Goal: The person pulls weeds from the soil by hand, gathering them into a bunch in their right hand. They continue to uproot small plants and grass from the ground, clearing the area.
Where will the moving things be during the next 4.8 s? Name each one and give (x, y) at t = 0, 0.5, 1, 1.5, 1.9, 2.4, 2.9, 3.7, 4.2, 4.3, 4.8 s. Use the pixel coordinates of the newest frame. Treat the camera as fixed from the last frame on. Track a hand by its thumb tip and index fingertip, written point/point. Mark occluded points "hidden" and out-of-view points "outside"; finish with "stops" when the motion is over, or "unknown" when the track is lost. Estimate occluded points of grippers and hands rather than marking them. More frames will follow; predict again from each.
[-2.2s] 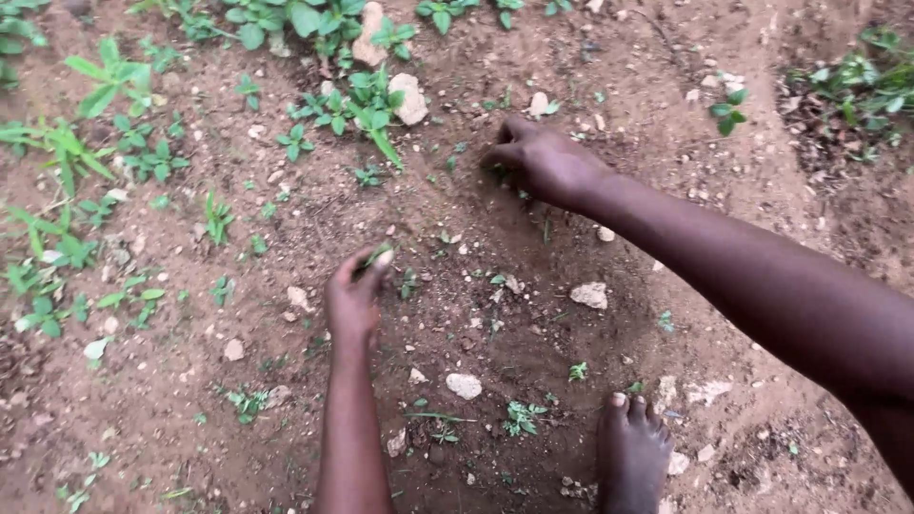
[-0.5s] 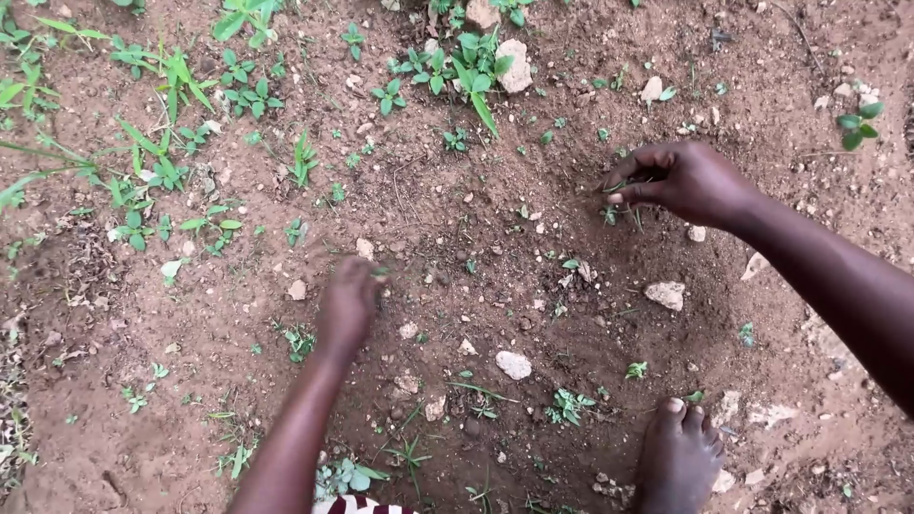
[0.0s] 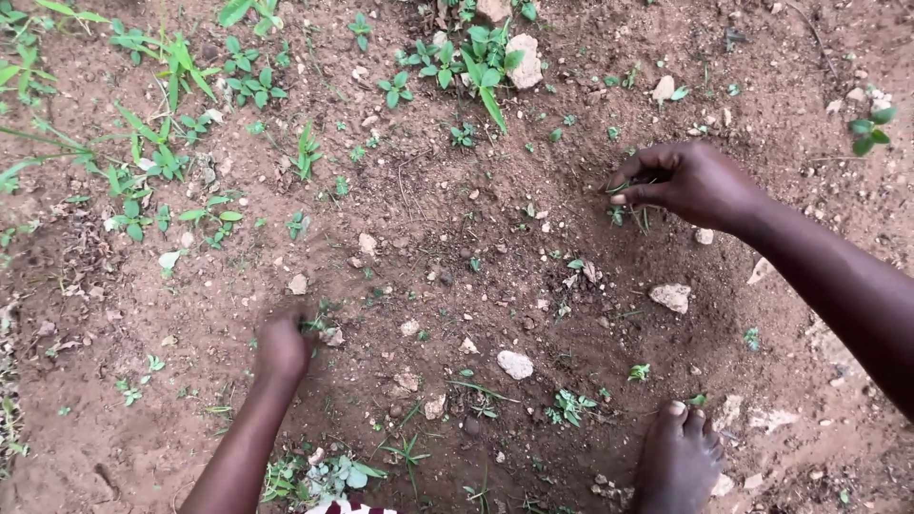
bunch of weeds and grass: (313, 324) (343, 284) (343, 252) (291, 217) (335, 179) (270, 170) (290, 152) (318, 154) (319, 198) (311, 197) (226, 215)
thin grass strands: (623, 187) (635, 189) (646, 187) (656, 188) (654, 183) (671, 186) (680, 189) (667, 188) (656, 188) (663, 189) (673, 192)
left hand: (307, 331)/(309, 329) (340, 291)/(343, 279) (339, 262)/(344, 256) (289, 229)/(281, 211) (339, 188)/(339, 170) (286, 172)/(282, 162) (306, 166)/(297, 161) (325, 169)/(318, 139) (309, 216)/(297, 191) (301, 221)/(290, 192) (208, 235)/(198, 202)
right hand: (628, 196)/(619, 191) (640, 199)/(632, 190) (649, 198)/(640, 192) (660, 201)/(654, 192) (660, 197)/(652, 187) (680, 197)/(671, 189) (681, 202)/(677, 190) (672, 199)/(669, 190) (665, 200)/(657, 190) (673, 200)/(664, 190) (683, 202)/(674, 195)

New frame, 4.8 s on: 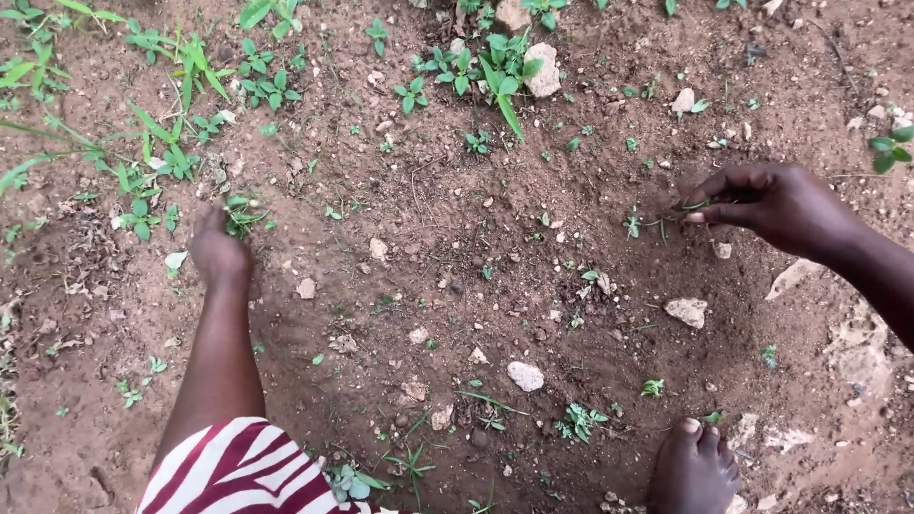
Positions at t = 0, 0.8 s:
bunch of weeds and grass: (240, 218) (179, 244)
left hand: (222, 238)/(212, 205) (189, 261)/(184, 241)

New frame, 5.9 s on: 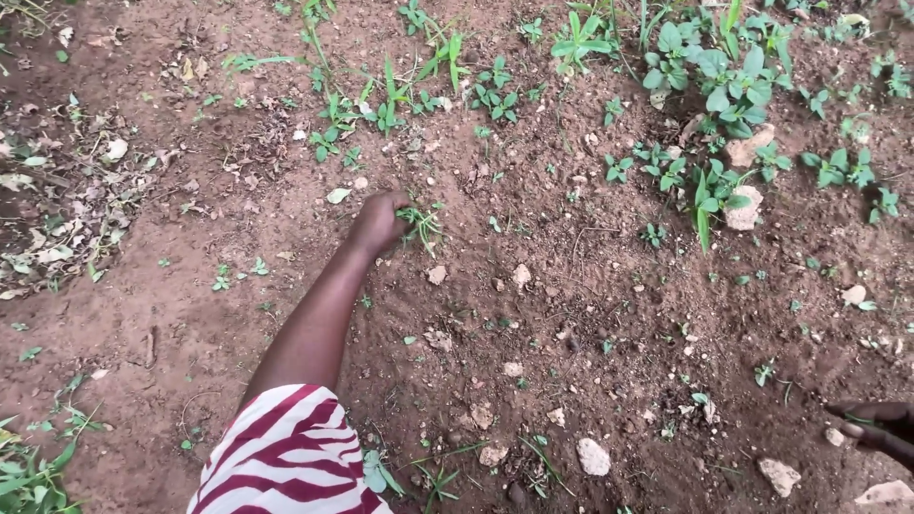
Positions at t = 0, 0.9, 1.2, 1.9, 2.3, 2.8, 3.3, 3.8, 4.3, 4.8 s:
bunch of weeds and grass: (417, 221) (400, 200) (415, 211) (350, 292) (380, 231) (421, 207) (472, 192) (481, 220) (621, 210) (625, 202)
thin grass strands: (854, 418) (859, 427) (859, 420) (849, 413) (850, 415) (854, 415) (859, 429) (823, 389) (826, 369) (837, 382)
left hand: (415, 224)/(420, 213) (392, 211)/(401, 187) (407, 216)/(415, 205) (362, 293)/(354, 286) (370, 241)/(374, 222) (426, 219)/(411, 186) (466, 196)/(478, 178) (488, 227)/(499, 195) (663, 221)/(670, 181) (675, 196)/(686, 192)
right hand: (848, 427)/(833, 415) (854, 438)/(847, 426) (853, 433)/(849, 421) (843, 422)/(838, 410) (846, 426)/(842, 414) (846, 427)/(841, 413) (852, 440)/(841, 425) (838, 404)/(824, 394) (822, 386)/(820, 366) (827, 390)/(822, 377)

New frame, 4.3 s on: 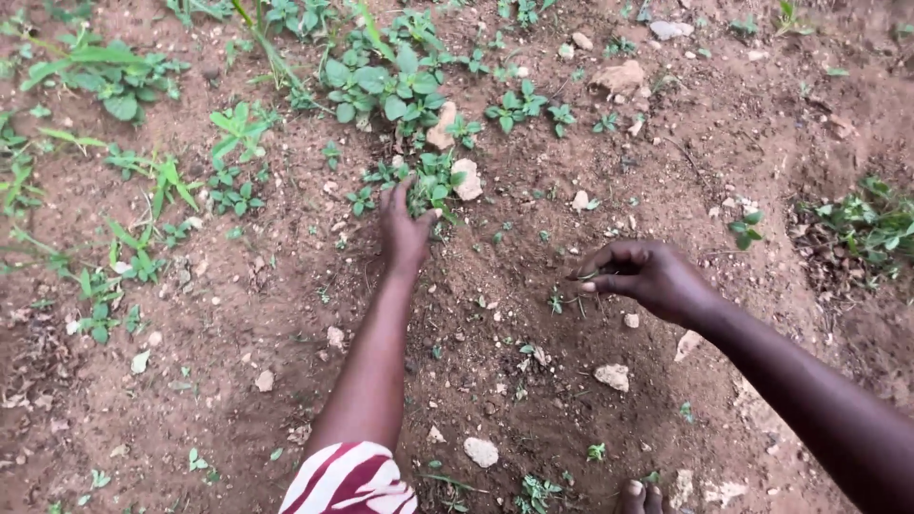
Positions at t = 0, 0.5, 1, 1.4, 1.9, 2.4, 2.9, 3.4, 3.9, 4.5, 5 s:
bunch of weeds and grass: (433, 204) (429, 196) (431, 238) (544, 295) (637, 238) (846, 216) stops
thin grass strands: (588, 276) (610, 276) (601, 276) hidden hidden hidden hidden hidden hidden hidden hidden
left hand: (432, 214)/(416, 178) (428, 188)/(438, 178) (439, 243)/(439, 224) (572, 311)/(574, 258) (596, 323)/(532, 239) (302, 329)/(271, 319) (314, 335)/(280, 325) (320, 338)/(284, 330) stops
right hand: (589, 293)/(586, 274) (604, 288)/(601, 278) (599, 291)/(597, 278) (561, 278)/(550, 265) (664, 195)/(644, 201) (688, 167)/(697, 145) (459, 196)/(437, 183) (477, 200)/(472, 164) (411, 178)/(418, 187) (437, 188)/(435, 183) (455, 195)/(444, 197)

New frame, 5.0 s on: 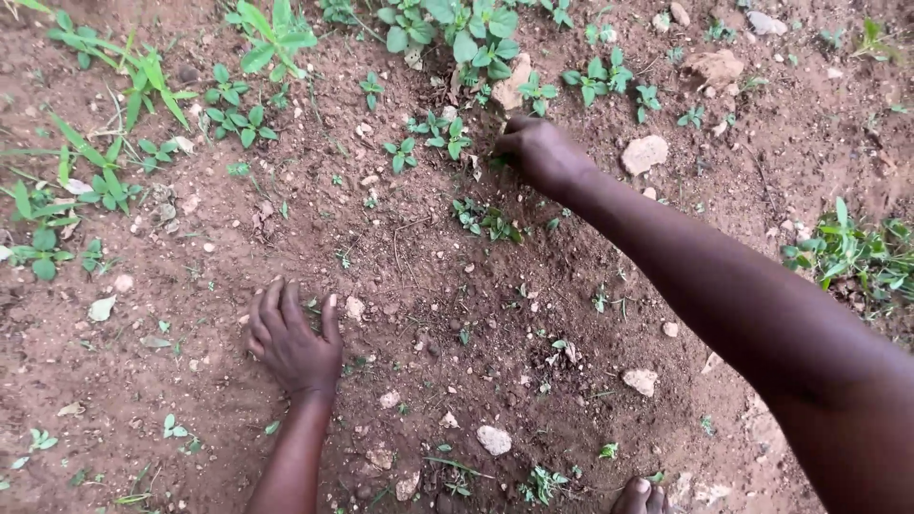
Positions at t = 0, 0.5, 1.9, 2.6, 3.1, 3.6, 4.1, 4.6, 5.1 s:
bunch of leafy weeds: (498, 158) (496, 169) (439, 151) (396, 155) (403, 159) (419, 143) (439, 166) (481, 182) (586, 73)
right hand: (507, 166)/(496, 166) (499, 185)/(493, 181) (447, 136)/(440, 143) (386, 149)/(389, 149) (414, 173)/(412, 168) (417, 119)/(409, 133) (441, 178)/(437, 178) (493, 189)/(487, 193) (561, 100)/(581, 56)

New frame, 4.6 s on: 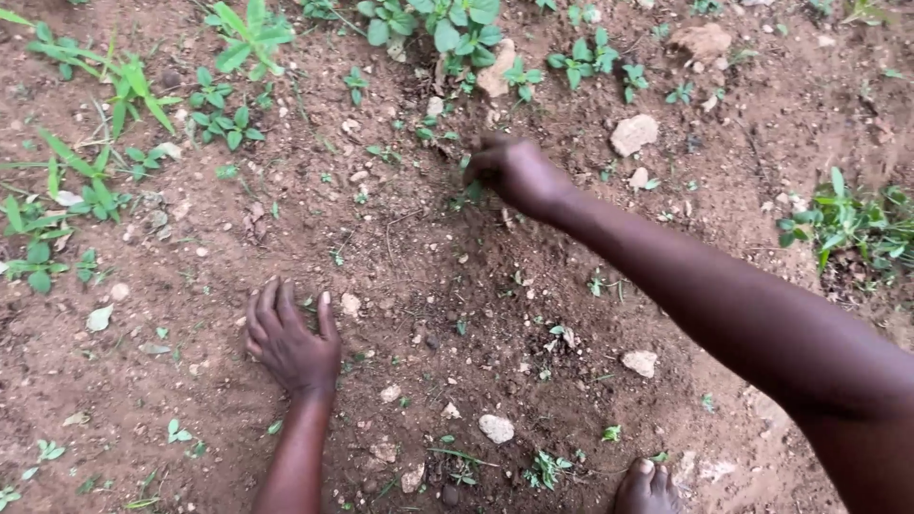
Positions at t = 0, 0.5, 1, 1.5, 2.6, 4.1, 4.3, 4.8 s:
bunch of leafy weeds: (470, 174) (572, 57) (577, 65) (630, 56) (690, 91) (683, 54) (652, 87) (668, 89)
right hand: (482, 180)/(477, 185) (548, 86)/(566, 39) (580, 65)/(564, 66) (617, 73)/(626, 55) (688, 104)/(695, 90) (678, 76)/(678, 67) (660, 82)/(659, 92) (666, 94)/(658, 86)

